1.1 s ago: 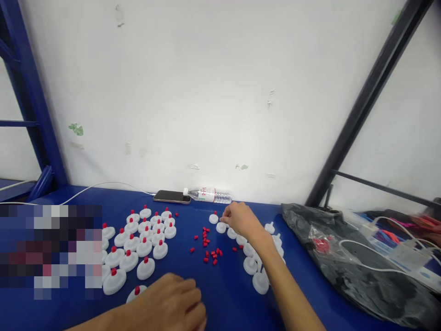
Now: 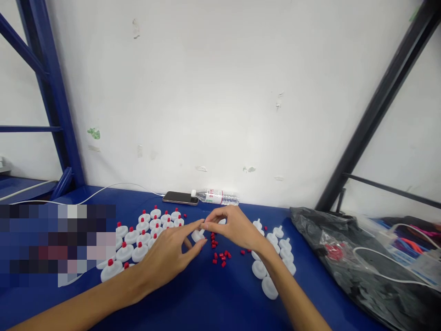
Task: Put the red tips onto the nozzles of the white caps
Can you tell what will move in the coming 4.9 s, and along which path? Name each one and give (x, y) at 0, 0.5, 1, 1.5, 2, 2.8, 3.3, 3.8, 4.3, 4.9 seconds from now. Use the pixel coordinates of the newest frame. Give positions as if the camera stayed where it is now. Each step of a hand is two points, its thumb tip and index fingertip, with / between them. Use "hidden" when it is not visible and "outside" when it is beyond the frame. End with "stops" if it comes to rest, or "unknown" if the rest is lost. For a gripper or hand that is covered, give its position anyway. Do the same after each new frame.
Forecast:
white nozzle cap: (198, 235) (199, 238) (197, 233) (196, 233) (196, 233) hidden hidden (191, 243) (186, 244) (191, 243)
white nozzle cap: (240, 235) (240, 235) (240, 235) (240, 235) (240, 235) (240, 235) (240, 235) (234, 225) (211, 262) (196, 273)
left hand: (204, 239)/(205, 223) (205, 242)/(202, 218) (206, 237)/(205, 219) (204, 228)/(206, 226) (207, 232)/(205, 225) (209, 241)/(210, 238) (210, 245)/(210, 243) (205, 241)/(203, 249) (195, 237)/(203, 239) (191, 236)/(205, 234)
right hand: (202, 226)/(203, 230) (200, 233)/(207, 228) (198, 234)/(204, 228) (194, 238)/(188, 225) (225, 199)/(225, 205) (239, 224)/(242, 232) (240, 235)/(241, 234) (231, 223)/(233, 226) (210, 258)/(209, 260) (201, 253)/(202, 247)

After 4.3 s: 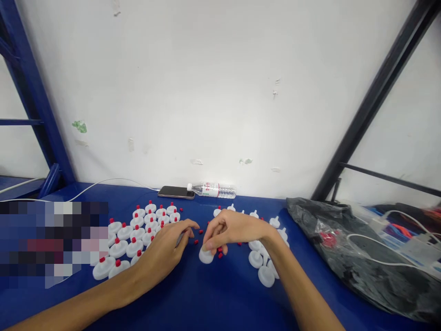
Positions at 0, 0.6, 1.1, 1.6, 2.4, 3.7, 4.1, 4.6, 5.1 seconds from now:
white nozzle cap: (206, 255) (193, 265) (197, 263) (193, 241) (194, 237) (197, 244) (201, 234) (185, 242) hidden
left hand: (190, 231)/(199, 232) (186, 230)/(201, 228) (202, 270)/(202, 264) (202, 241)/(187, 253) (208, 239)/(202, 236) (206, 233)/(205, 245) (184, 217)/(196, 220) (200, 243)/(201, 253) (199, 250)/(211, 235)
right hand: (205, 251)/(205, 253) (197, 246)/(199, 240) (197, 231)/(202, 234) (198, 222)/(200, 225) (189, 235)/(191, 232) (194, 247)/(195, 240) (196, 234)/(199, 230) (235, 202)/(232, 202) (244, 201)/(242, 203)

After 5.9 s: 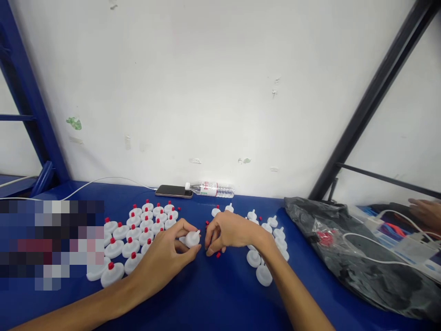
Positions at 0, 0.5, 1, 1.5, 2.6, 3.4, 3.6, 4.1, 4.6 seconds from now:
white nozzle cap: (193, 239) (193, 240) (194, 236) (191, 229) (194, 248) (188, 248) (191, 252) hidden hidden
white nozzle cap: hidden hidden hidden hidden hidden hidden hidden (243, 223) (237, 215)
small red tip: hidden (207, 221) (197, 226) (199, 219) hidden hidden hidden hidden hidden
left hand: (200, 246)/(196, 237) (201, 245)/(199, 239) (203, 237)/(201, 233) (200, 230)/(199, 223) (205, 241)/(207, 244) (201, 243)/(203, 254) (201, 248)/(202, 260) (189, 244)/(200, 243) (196, 263)/(204, 262)
right hand: (207, 258)/(208, 253) (207, 217)/(204, 217) (196, 231)/(197, 228) (199, 223)/(199, 222) (208, 220)/(205, 218) (224, 246)/(226, 243) (228, 248)/(228, 249) (246, 212)/(242, 212) (237, 212)/(237, 213)

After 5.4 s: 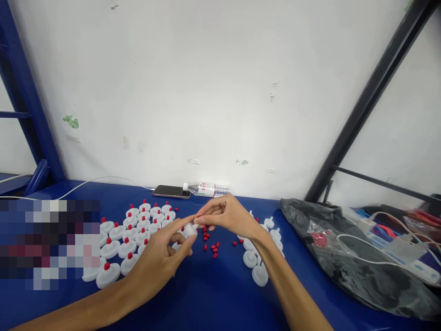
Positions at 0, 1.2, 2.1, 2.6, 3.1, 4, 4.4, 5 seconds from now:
white nozzle cap: (190, 230) (181, 232) (182, 237) (182, 238) (182, 237) (181, 235) (191, 246) (187, 249)
left hand: (197, 233)/(193, 217) (192, 226)/(195, 218) (200, 235)/(195, 222) (199, 234)/(195, 222) (198, 233)/(197, 220) (200, 236)/(198, 243) (205, 241)/(207, 255) (197, 244)/(200, 255)
right hand: (196, 224)/(196, 221) (187, 242)/(184, 237) (187, 249)/(182, 243) (188, 251)/(183, 244) (187, 250)/(180, 243) (189, 246)/(181, 242) (216, 200)/(214, 203) (242, 227)/(241, 227)

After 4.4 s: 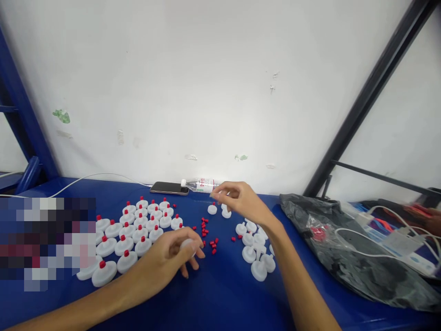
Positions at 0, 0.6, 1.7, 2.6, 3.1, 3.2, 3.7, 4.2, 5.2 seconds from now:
white nozzle cap: (187, 245) (184, 247) (175, 248) (175, 248) (175, 248) (175, 248) (175, 248) (175, 248) hidden
white nozzle cap: (241, 229) (239, 228) (195, 235) (194, 229) (190, 223) (187, 225) (185, 222) (183, 219) (195, 257)
small red tip: hidden hidden hidden (201, 216) (194, 213) (190, 217) hidden hidden hidden
left hand: (203, 239)/(205, 252) (195, 241)/(198, 252) (199, 238)/(203, 227) (196, 233)/(200, 222) (192, 226)/(193, 211) (185, 221)/(192, 209) (188, 217)/(189, 209) (192, 228)/(191, 214) (204, 263)/(208, 257)
right hand: (214, 196)/(212, 200) (241, 223)/(240, 223) (224, 244)/(221, 237) (200, 226)/(203, 221) (192, 223)/(193, 217) (187, 223)/(189, 220) (182, 229)/(183, 225) (205, 215)/(196, 216) (229, 207)/(227, 208)

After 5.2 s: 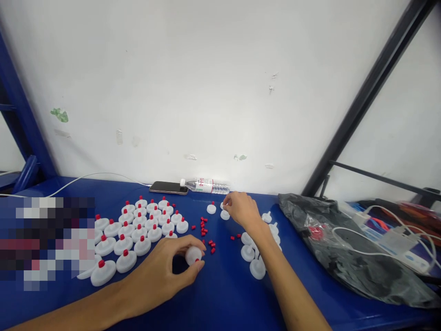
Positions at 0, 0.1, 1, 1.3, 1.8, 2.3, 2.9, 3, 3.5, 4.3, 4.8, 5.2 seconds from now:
white nozzle cap: (194, 256) (191, 254) hidden hidden hidden hidden hidden hidden hidden (167, 260) stops
white nozzle cap: (225, 215) (224, 216) (213, 224) (215, 226) (215, 226) (216, 226) (216, 226) (215, 226) (198, 217) (186, 217) stops
left hand: (202, 262)/(206, 256) (201, 258)/(203, 255) (188, 246)/(199, 248) (187, 245)/(199, 247) (187, 246)/(200, 250) (185, 248)/(200, 251) (187, 248)/(201, 251) (187, 249)/(200, 252) (184, 227)/(193, 213) (192, 224)/(189, 204) (192, 225)/(199, 210) (191, 221)/(195, 213)
right hand: (228, 207)/(225, 207) (227, 208)/(224, 208) (206, 232)/(204, 233) (212, 213)/(210, 216) (216, 217)/(215, 222) (217, 215)/(219, 221) (215, 218)/(216, 226) (215, 219)/(215, 228) (202, 205)/(196, 218) (183, 228)/(179, 201) (184, 231)/(174, 219) (184, 224)/(180, 213)

